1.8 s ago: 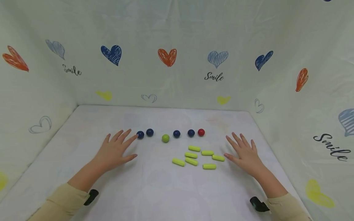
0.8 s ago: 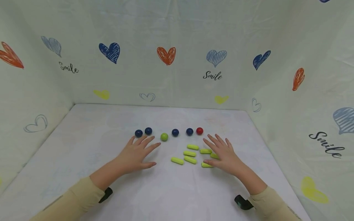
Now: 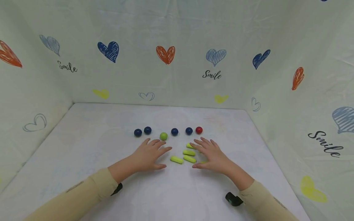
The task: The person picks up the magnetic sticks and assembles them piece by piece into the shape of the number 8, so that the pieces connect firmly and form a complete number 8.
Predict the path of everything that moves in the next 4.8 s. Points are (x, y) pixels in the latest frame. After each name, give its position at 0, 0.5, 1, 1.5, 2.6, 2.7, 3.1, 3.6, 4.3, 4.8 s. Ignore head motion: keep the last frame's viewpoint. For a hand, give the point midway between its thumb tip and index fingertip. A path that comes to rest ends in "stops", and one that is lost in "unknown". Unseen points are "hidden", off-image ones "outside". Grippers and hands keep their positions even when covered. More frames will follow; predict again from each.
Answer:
lime green magnetic stick: (176, 160) (176, 160) (176, 160) (176, 159) (164, 151) (163, 152) (157, 150) (151, 147) (147, 146) (147, 144)
left hand: (167, 159) (169, 161) (170, 161) (170, 160) (158, 153) (156, 153) (150, 152) (144, 149) (140, 148) (140, 146)
right hand: (190, 156) (185, 161) (184, 164) (184, 162) (172, 143) (170, 142) (165, 138) (160, 137) stops

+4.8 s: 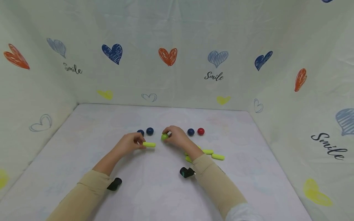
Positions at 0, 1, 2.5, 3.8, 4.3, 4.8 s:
lime green magnetic stick: (149, 144) (156, 140) (160, 138) stops
left hand: (142, 147) (150, 142) (149, 138) (139, 134) stops

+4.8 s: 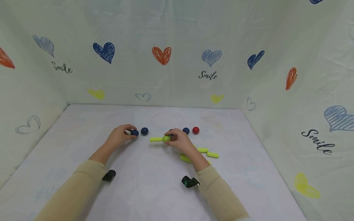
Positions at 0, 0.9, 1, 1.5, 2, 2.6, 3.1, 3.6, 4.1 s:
dark blue magnetic ball: (134, 133) (143, 137) (144, 137) (148, 139) (149, 139) (148, 142) stops
left hand: (133, 134) (142, 137) (142, 138) (146, 140) (147, 141) stops
right hand: (162, 140) (165, 140) (165, 140) (165, 140) (165, 140) (164, 142) (166, 142) (172, 143) (177, 149)

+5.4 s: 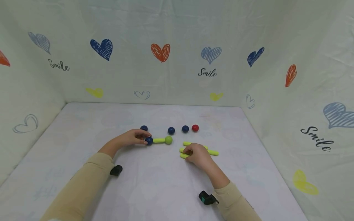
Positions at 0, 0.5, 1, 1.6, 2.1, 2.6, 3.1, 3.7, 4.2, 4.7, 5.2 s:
lime green magnetic stick: (185, 157) (185, 158) (183, 155) (169, 150) (161, 152) (156, 152) (151, 154) (149, 152) stops
right hand: (183, 159) (183, 159) (180, 156) (165, 151) (157, 151) (152, 151) (149, 153) (146, 150) (146, 149) (147, 149) (155, 141)

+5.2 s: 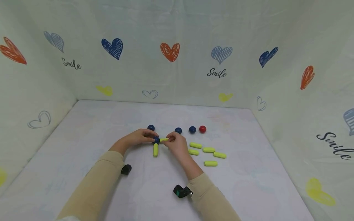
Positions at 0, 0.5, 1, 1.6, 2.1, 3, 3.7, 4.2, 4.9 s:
dark blue magnetic ball: (178, 131) (178, 131) (178, 131) (177, 131) (177, 131) (173, 135) (169, 144) (166, 149) (163, 156)
right hand: (162, 141) (170, 134) (173, 131) (170, 132) (170, 132) (167, 137) (162, 146) (160, 151) (157, 158)

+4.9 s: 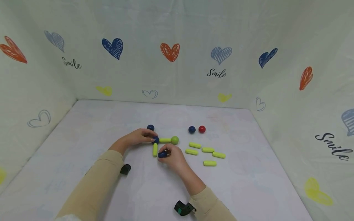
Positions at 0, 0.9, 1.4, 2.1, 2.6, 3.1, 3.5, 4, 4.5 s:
dark blue magnetic ball: (162, 155) (159, 159) (157, 160) stops
right hand: (156, 158) (154, 162) (152, 163) (151, 162) (151, 161) (163, 155) (173, 150) (182, 149) (185, 151)

